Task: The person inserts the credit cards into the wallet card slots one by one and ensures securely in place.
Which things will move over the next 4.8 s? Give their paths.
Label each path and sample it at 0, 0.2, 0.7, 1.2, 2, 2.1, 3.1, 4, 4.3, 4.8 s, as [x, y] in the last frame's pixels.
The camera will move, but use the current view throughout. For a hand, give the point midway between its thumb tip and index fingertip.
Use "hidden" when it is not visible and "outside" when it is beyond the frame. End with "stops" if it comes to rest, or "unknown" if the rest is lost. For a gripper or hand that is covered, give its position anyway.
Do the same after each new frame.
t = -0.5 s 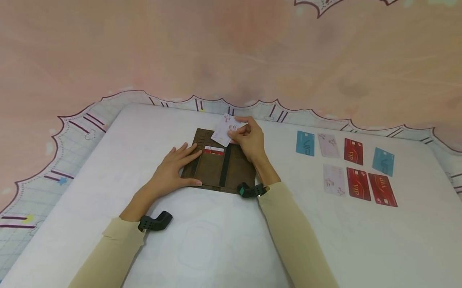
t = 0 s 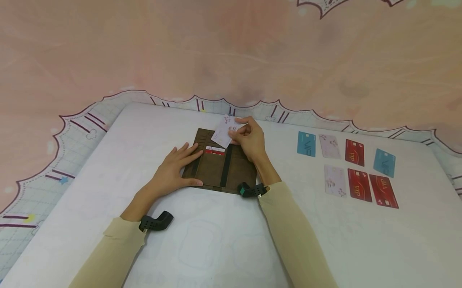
white floral card: [226, 131] [225, 132] [223, 133] [219, 136] [218, 138] [218, 138] [216, 144] stops
right hand: [227, 127] [227, 127] [224, 127] [223, 128] [221, 130] [220, 130] [219, 137] [219, 142] stops

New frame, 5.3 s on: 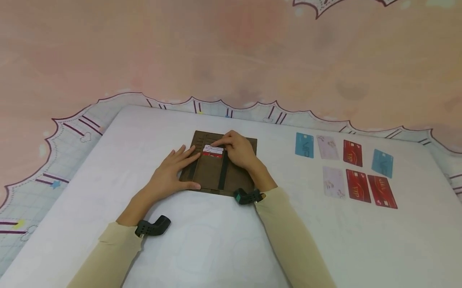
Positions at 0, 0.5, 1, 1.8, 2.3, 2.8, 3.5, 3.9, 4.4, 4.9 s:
right hand: [215, 144] [214, 145] [215, 143] [274, 121] [306, 123] [310, 133] [302, 138] stops

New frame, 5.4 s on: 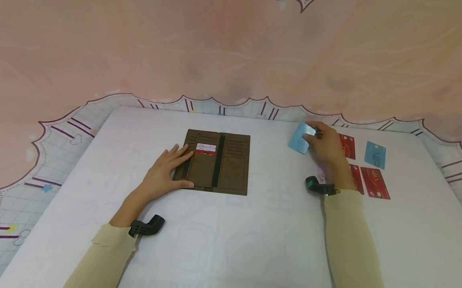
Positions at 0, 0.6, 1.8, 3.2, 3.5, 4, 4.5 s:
blue VIP card: [302, 138] [276, 126] [224, 123] [218, 130] [215, 131] [211, 133] [210, 135]
right hand: [300, 128] [277, 116] [227, 116] [222, 124] [220, 124] [215, 126] [213, 128]

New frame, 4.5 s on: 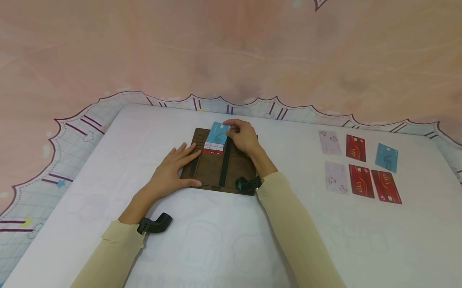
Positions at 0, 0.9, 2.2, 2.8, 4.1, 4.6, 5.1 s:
right hand: [220, 127] [217, 133] [216, 137] stops

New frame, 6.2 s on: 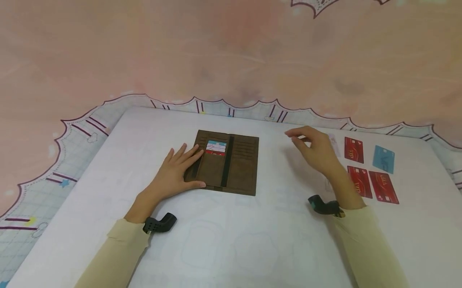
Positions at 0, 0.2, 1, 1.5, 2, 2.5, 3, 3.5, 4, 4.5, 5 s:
white floral card: [336, 178] [336, 178] [336, 178] [336, 178] [336, 178] [337, 176] [338, 175] [343, 176] [339, 162] [316, 144] [281, 136]
right hand: [284, 136] [310, 141] [341, 170] [336, 176] [332, 177] [330, 175] [333, 174] [341, 165] [340, 151] [317, 134] [283, 127]

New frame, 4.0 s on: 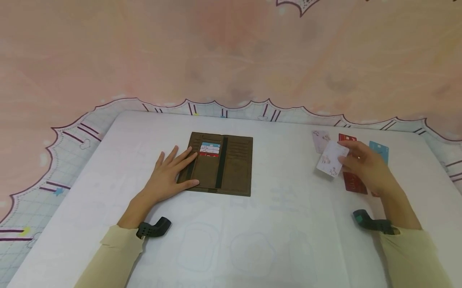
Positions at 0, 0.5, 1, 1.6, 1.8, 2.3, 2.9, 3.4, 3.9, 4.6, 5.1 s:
white floral card: [332, 159] [309, 143] [274, 135] [246, 129] [237, 127] [222, 123] [221, 125] [219, 127] [217, 130] [215, 132] [214, 133]
right hand: [333, 148] [309, 132] [275, 127] [248, 122] [241, 120] [225, 116] [223, 119] [222, 122] [219, 125] [215, 128] [214, 129]

